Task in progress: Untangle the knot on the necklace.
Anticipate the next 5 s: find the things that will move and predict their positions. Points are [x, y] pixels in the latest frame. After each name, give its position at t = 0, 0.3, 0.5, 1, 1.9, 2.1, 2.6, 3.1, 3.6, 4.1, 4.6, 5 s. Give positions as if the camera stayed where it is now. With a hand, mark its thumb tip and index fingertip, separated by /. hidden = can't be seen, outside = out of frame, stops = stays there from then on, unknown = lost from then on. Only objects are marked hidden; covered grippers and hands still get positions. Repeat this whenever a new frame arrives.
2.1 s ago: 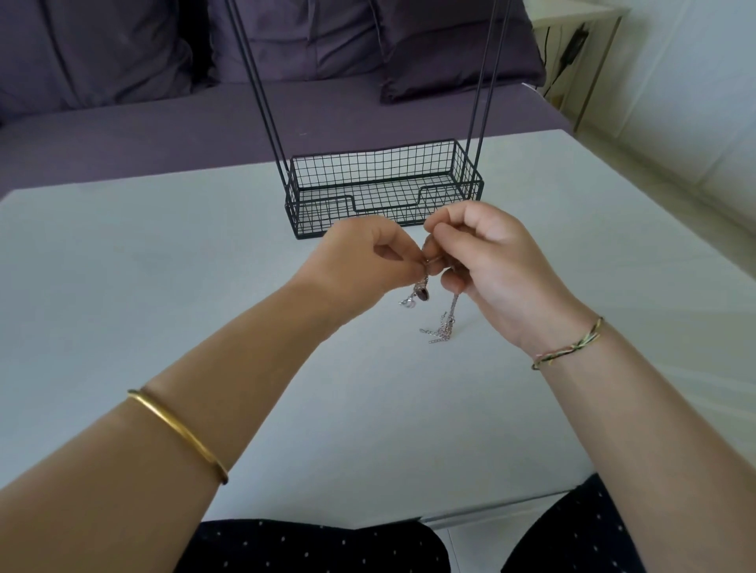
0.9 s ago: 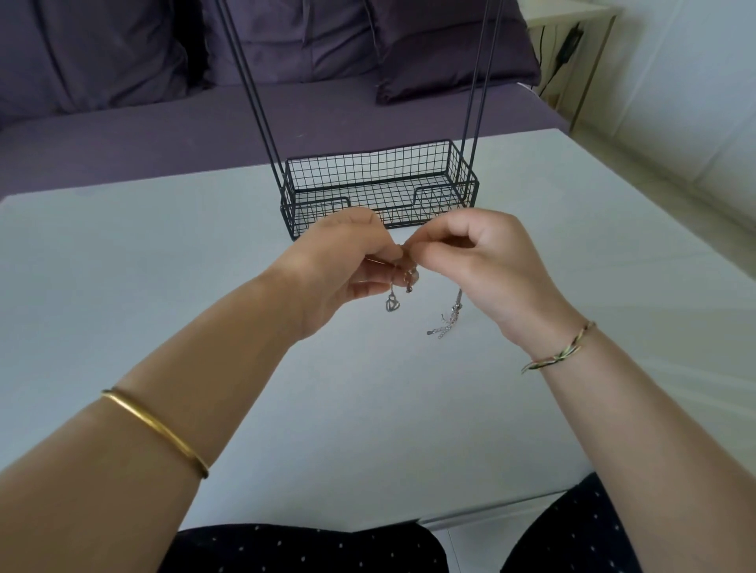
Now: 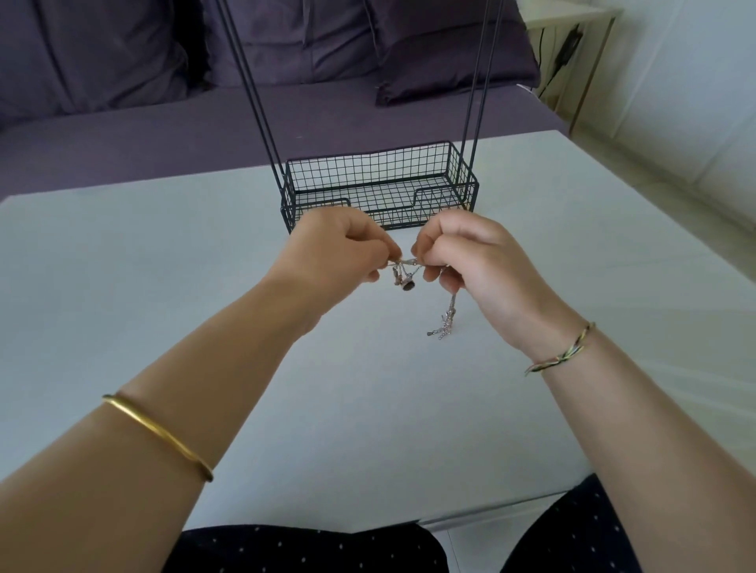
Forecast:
tangled chain necklace with pendants: [406, 271] [411, 266] [410, 268] [408, 264] [415, 269] [416, 268] [401, 269] [408, 269] [409, 276] [397, 281] [402, 288] [404, 280]
left hand: [373, 253]/[399, 255] [390, 260]/[395, 255] [391, 246]/[391, 242] [379, 223]/[385, 220] [394, 248]/[394, 258] [402, 257]/[399, 263] [394, 243]/[387, 261] [401, 256]/[398, 271] [400, 272]/[399, 274] [391, 269]/[399, 275] [388, 265]/[397, 277] [399, 282]/[395, 276]
right hand: [423, 253]/[419, 262] [427, 251]/[427, 263] [424, 259]/[421, 271] [416, 263]/[428, 273] [423, 253]/[419, 257] [428, 250]/[418, 245] [414, 262]/[410, 265] [432, 259]/[416, 248] [412, 264]/[404, 257] [407, 266]/[409, 255] [414, 274]/[412, 258] [417, 264]/[414, 254]

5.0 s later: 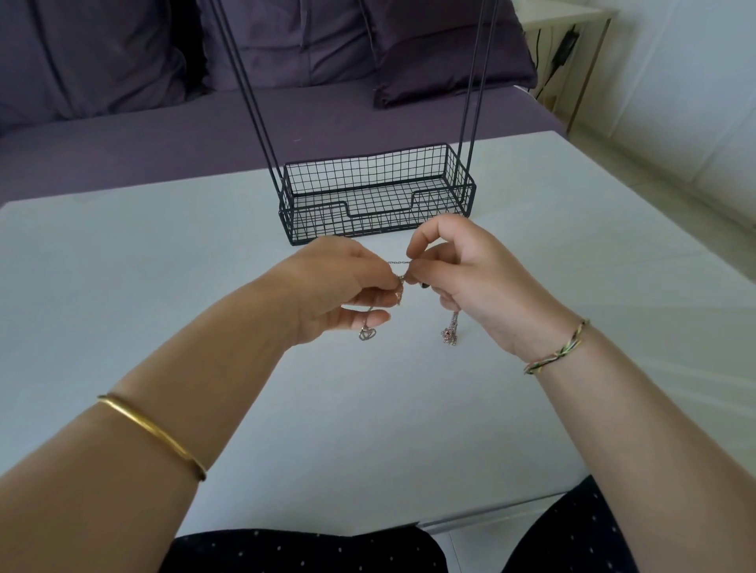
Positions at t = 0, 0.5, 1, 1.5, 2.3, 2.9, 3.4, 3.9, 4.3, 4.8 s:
tangled chain necklace with pendants: [402, 282] [398, 279] [397, 285] [401, 287] [410, 278] [397, 288] [420, 291] [412, 280] [399, 265] [406, 263]
left hand: [397, 285]/[393, 279] [389, 282]/[391, 255] [386, 279]/[395, 253] [392, 278]/[395, 254] [375, 289]/[396, 284] [378, 291]/[388, 297] [407, 292]/[413, 296] [408, 274]/[415, 278] [395, 263]/[405, 268] [405, 273]/[419, 277]
right hand: [415, 266]/[411, 256] [427, 269]/[406, 272] [396, 273]/[395, 277] [406, 274]/[405, 287] [433, 237]/[426, 253] [434, 234]/[427, 244] [429, 223]/[433, 225] [418, 236]/[420, 221] [408, 256]/[402, 256] [412, 246]/[408, 247]

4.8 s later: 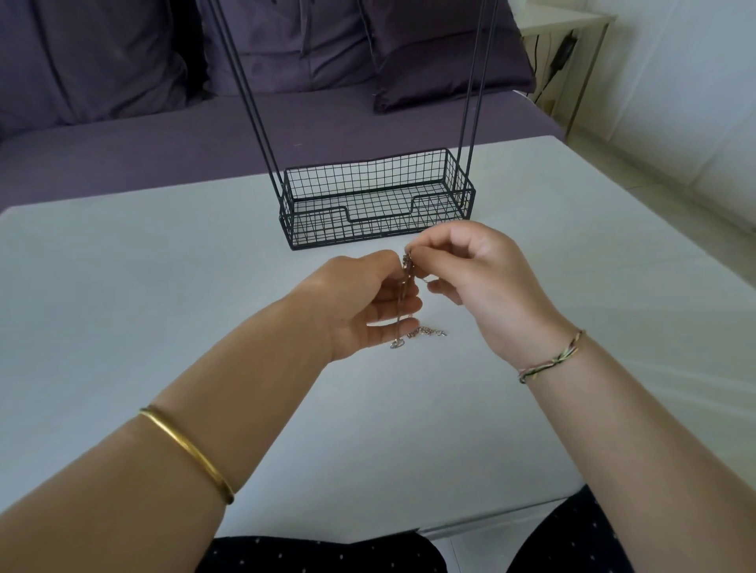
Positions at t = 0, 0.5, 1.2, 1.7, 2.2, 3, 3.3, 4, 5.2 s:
tangled chain necklace with pendants: [406, 268] [412, 268] [410, 255] [412, 259] [419, 277] [413, 278] [397, 270] [409, 281] [395, 279]
left hand: [405, 278]/[419, 282] [414, 276]/[422, 281] [406, 270]/[417, 269] [407, 265]/[413, 264] [420, 267]/[423, 263] [398, 274]/[414, 266] [383, 263]/[400, 250] [408, 266]/[406, 267] [383, 248]/[389, 252]
right hand: [412, 252]/[408, 253] [411, 251]/[409, 250] [417, 244]/[407, 236] [415, 251]/[407, 247] [420, 252]/[408, 244] [421, 263]/[413, 249] [411, 257]/[408, 254] [416, 243]/[414, 251] [428, 251]/[431, 231]

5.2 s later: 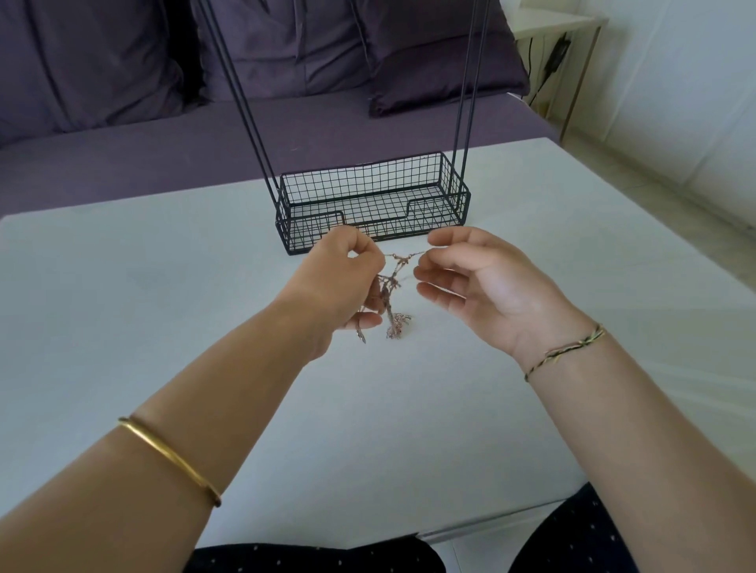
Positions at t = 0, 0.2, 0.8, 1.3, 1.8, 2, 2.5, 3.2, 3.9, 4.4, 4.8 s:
tangled chain necklace with pendants: [391, 284] [392, 282] [407, 280] [414, 289] [406, 271] [399, 275] [380, 272] [393, 289] [368, 268] [369, 273] [378, 254]
left hand: [378, 252]/[385, 257] [385, 256]/[390, 261] [388, 256]/[391, 261] [420, 273]/[413, 271] [378, 239]/[383, 247] [364, 227]/[372, 237] [343, 221]/[361, 238] [378, 250]/[400, 223] [341, 229]/[369, 229] [342, 234]/[364, 222] [349, 254]/[366, 253]
right hand: [424, 255]/[426, 236] [429, 250]/[433, 229] [425, 261]/[428, 243] [432, 255]/[435, 239] [422, 275]/[427, 257] [406, 285]/[403, 265] [403, 295]/[393, 282] [394, 302]/[412, 281] [364, 298]/[380, 289] [363, 267]/[374, 283] [403, 215]/[399, 231]

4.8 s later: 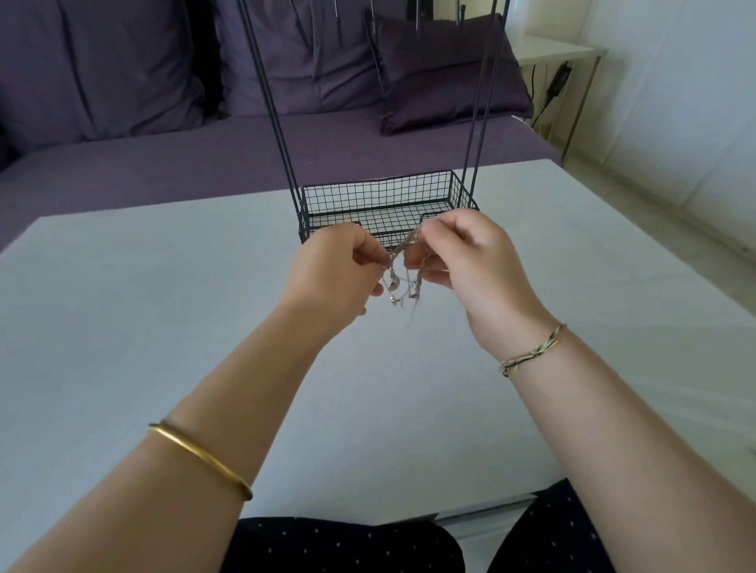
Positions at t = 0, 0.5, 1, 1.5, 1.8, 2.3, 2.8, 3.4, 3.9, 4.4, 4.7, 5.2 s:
tangled chain necklace with pendants: [399, 260] [393, 250] [398, 265] [406, 276] [409, 286] [422, 273] [421, 279] [425, 284] [410, 273] [414, 283] stops
left hand: [373, 260]/[388, 259] [351, 256]/[369, 254] [365, 255]/[380, 255] [390, 261]/[401, 261] [395, 274]/[399, 266] [397, 295]/[399, 278] [384, 293]/[397, 291] [419, 276]/[415, 281] [395, 256]/[395, 269] [384, 245]/[384, 261] [376, 242]/[381, 258] [364, 264]/[400, 267]
right hand: [424, 226]/[420, 240] [444, 230]/[427, 224] [443, 260]/[417, 267] [418, 264]/[411, 271] [404, 272]/[402, 275] [440, 251]/[438, 254] [433, 247]/[433, 252] [427, 240]/[427, 243] [424, 266]/[403, 263] [411, 263]/[407, 271] [407, 270]/[401, 273] [421, 265]/[412, 278]

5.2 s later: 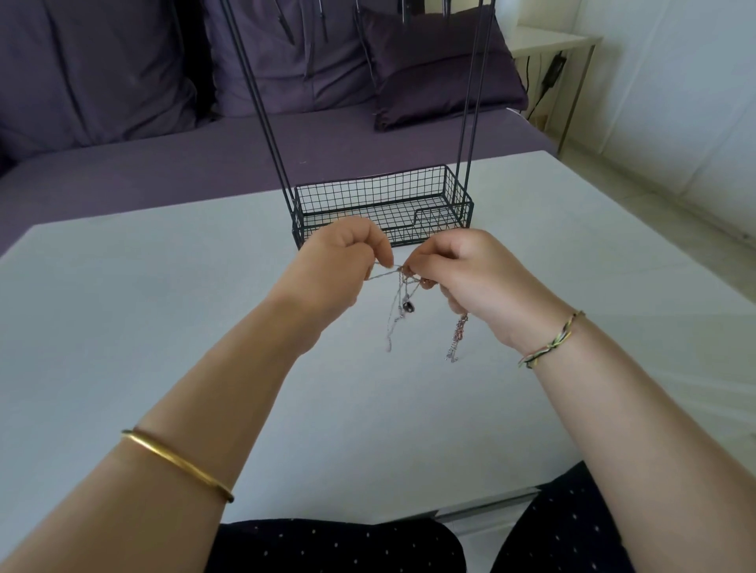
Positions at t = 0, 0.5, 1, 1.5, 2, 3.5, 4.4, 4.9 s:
tangled chain necklace with pendants: [405, 279] [406, 276] [403, 282] [399, 286] [394, 282] [416, 305] [424, 291] [408, 291]
left hand: [356, 262]/[392, 264] [378, 258]/[402, 263] [407, 259]/[401, 268] [385, 273]/[379, 279] [375, 277]/[375, 275] [386, 278]/[400, 278] [392, 268]/[405, 264] [397, 266]/[418, 269]
right hand: [414, 261]/[405, 275] [420, 257]/[406, 270] [409, 256]/[404, 269] [410, 261]/[398, 272] [419, 252]/[410, 264] [410, 278]/[405, 283] [412, 258]/[403, 259] [427, 244]/[425, 247]

